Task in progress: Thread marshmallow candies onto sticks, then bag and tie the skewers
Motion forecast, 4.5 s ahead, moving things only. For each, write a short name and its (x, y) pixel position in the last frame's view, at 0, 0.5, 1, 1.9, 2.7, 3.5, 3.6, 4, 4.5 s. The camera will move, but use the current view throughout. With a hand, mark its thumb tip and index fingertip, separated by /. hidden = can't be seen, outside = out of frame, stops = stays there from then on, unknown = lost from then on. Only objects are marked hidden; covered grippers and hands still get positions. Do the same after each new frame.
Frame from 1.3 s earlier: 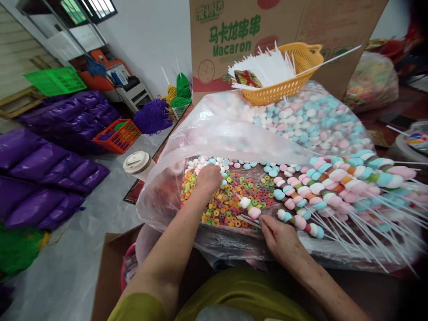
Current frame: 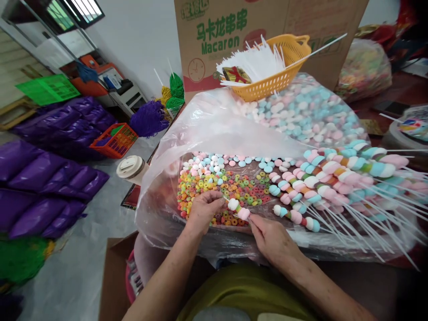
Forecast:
skewer with pink and white marshmallows: (241, 211) (247, 205) (239, 212) (241, 213) (233, 181) (235, 189) (241, 186) (247, 184) (246, 186)
left hand: (226, 198)/(222, 196) (221, 186)/(223, 184) (219, 196)/(215, 195) (229, 199)/(225, 199) (214, 170)/(217, 168) (220, 171)/(218, 169) (220, 169)/(219, 168) (239, 194)/(237, 192) (242, 205)/(242, 195)
right hand: (251, 222)/(248, 228) (255, 218)/(254, 228) (251, 222)/(245, 224) (251, 225)/(250, 236) (239, 189)/(237, 193) (240, 195)/(239, 197) (245, 197)/(244, 196) (245, 196)/(246, 198) (243, 198)/(245, 200)

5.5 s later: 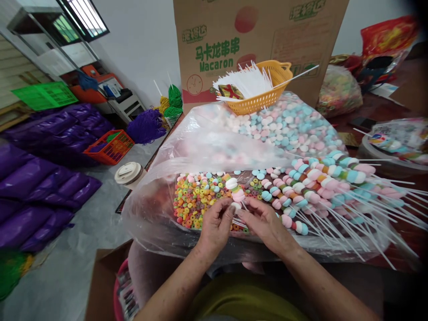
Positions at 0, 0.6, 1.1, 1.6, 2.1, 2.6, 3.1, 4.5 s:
skewer with pink and white marshmallows: (237, 193) (238, 192) (243, 221) (246, 218) (244, 219) (239, 217) (237, 214) (333, 166)
white marshmallow: (236, 207) (235, 205) (223, 198) (226, 200) (230, 205) (227, 203) (227, 199) hidden
left hand: (234, 209)/(235, 203) (236, 212)/(233, 203) (223, 199)/(220, 194) (230, 204)/(227, 196) (227, 212)/(230, 202) (225, 205)/(226, 199) (225, 189)/(230, 197) (210, 184)/(209, 173)
right hand: (238, 210)/(240, 214) (238, 208)/(237, 208) (256, 233)/(253, 241) (259, 234)/(253, 236) (257, 235)/(251, 237) (248, 229)/(244, 237) (246, 227)/(240, 233) (336, 182)/(332, 186)

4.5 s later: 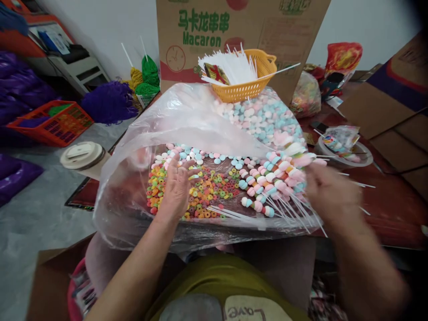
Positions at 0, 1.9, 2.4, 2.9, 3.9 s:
white plastic skewer stick: hidden (207, 163) (210, 175) (223, 179) (228, 191)
blue and white marshmallow: hidden hidden (200, 185) (211, 189) (208, 189)
left hand: (191, 170)/(190, 160) (199, 174)/(204, 169) (197, 185)/(199, 184) (209, 188)/(208, 185) (213, 191)/(208, 185)
right hand: (301, 171)/(296, 176) (207, 167)/(209, 164) (215, 184)/(214, 183) (216, 189)/(217, 189) (218, 178)/(215, 183)

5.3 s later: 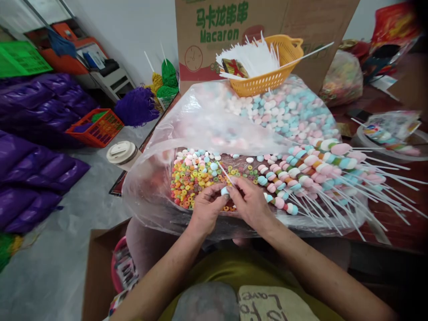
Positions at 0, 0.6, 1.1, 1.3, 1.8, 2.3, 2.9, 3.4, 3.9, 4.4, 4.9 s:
white plastic skewer stick: (229, 179) (237, 198) (236, 200) (236, 200) (235, 197) (248, 187) (242, 193) (239, 202) (245, 200) (236, 203) (230, 170)
blue and white marshmallow: (225, 191) (221, 187) (222, 190) (224, 190) (230, 195) (251, 189) (244, 194) (240, 203) (247, 202) (238, 204) (230, 169)
yellow-green ring candy: hidden hidden hidden hidden hidden hidden (224, 183) (228, 192) (242, 198) hidden hidden
left hand: (229, 195)/(226, 186) (225, 190)/(221, 183) (225, 194)/(223, 186) (226, 196)/(225, 187) (233, 199)/(233, 192) (215, 173)/(216, 167) (225, 183)/(223, 184) (230, 196)/(230, 197) (228, 190)/(227, 193) (237, 198)/(231, 198) (206, 161)/(204, 160)
right hand: (232, 189)/(228, 181) (251, 213)/(241, 202) (249, 212)/(241, 201) (248, 211)/(242, 203) (243, 207)/(240, 207) (254, 197)/(255, 204) (252, 203)/(251, 208) (249, 212)/(245, 214) (255, 210)/(253, 217) (246, 210)/(240, 213) (229, 173)/(231, 181)

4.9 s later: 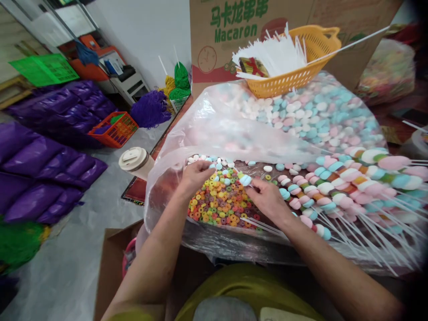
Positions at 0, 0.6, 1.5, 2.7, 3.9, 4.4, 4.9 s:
white plastic skewer stick: (245, 181) (235, 185) (246, 210) (240, 209) (252, 213) (258, 210) (254, 213)
blue and white marshmallow: (245, 180) (233, 182) (247, 211) (238, 208) (253, 213) (259, 211) (255, 214)
blue and white marshmallow: (213, 167) (228, 192) (224, 194) (231, 201) (242, 204) (249, 201) (243, 203)
yellow-green ring candy: hidden hidden (240, 206) hidden (248, 209) (254, 206) (249, 209)
left hand: (219, 171)/(216, 169) (227, 192)/(225, 189) (230, 199)/(223, 187) (229, 208)/(233, 198) (226, 182)/(225, 185) (236, 185)/(235, 187) (233, 196)/(230, 192)
right hand: (245, 185)/(247, 193) (236, 191)/(237, 193) (259, 223)/(257, 229) (249, 217)/(244, 219) (261, 222)/(260, 231) (266, 221)/(265, 229) (266, 226)/(263, 233)

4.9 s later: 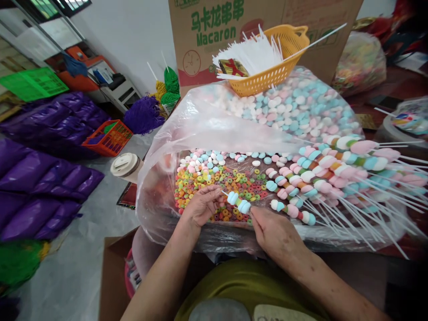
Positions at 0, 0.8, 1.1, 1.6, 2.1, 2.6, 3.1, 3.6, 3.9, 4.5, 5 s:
white plastic skewer stick: (243, 206) (258, 210) (246, 211) (237, 200) (219, 161) (225, 179) (237, 172) (232, 177) (230, 178) (248, 209) (249, 212)
blue and white marshmallow: (244, 207) (259, 212) (248, 212) (239, 201) (232, 190) (226, 179) (238, 172) (233, 178) (231, 180) (251, 212) (253, 215)
blue and white marshmallow: (233, 198) (250, 201) (237, 203) (233, 192) (226, 181) (219, 171) (232, 160) (226, 164) (224, 166) (238, 202) (239, 205)
blue and white marshmallow: hidden hidden hidden hidden hidden (217, 190) (226, 196) (229, 190) (227, 192) (222, 193) (222, 192)
yellow-green ring candy: (239, 202) (255, 206) (243, 207) hidden hidden hidden hidden hidden hidden (246, 207) (246, 210)
left hand: (221, 191)/(219, 188) (236, 194)/(236, 197) (229, 194)/(225, 195) (230, 192)/(233, 187) (212, 167)/(213, 165) (221, 190)/(223, 185) (225, 195)/(223, 193) (228, 196)/(225, 185) (229, 198)/(224, 188) (229, 198)/(223, 189) (224, 198)/(224, 189)
right hand: (255, 217)/(253, 224) (264, 219)/(268, 232) (257, 220)/(255, 228) (243, 209)/(239, 214) (219, 159)/(216, 159) (224, 188)/(226, 191) (235, 189)/(234, 190) (233, 195)/(232, 194) (234, 197)/(234, 196) (262, 221)/(257, 226) (263, 227)/(256, 229)

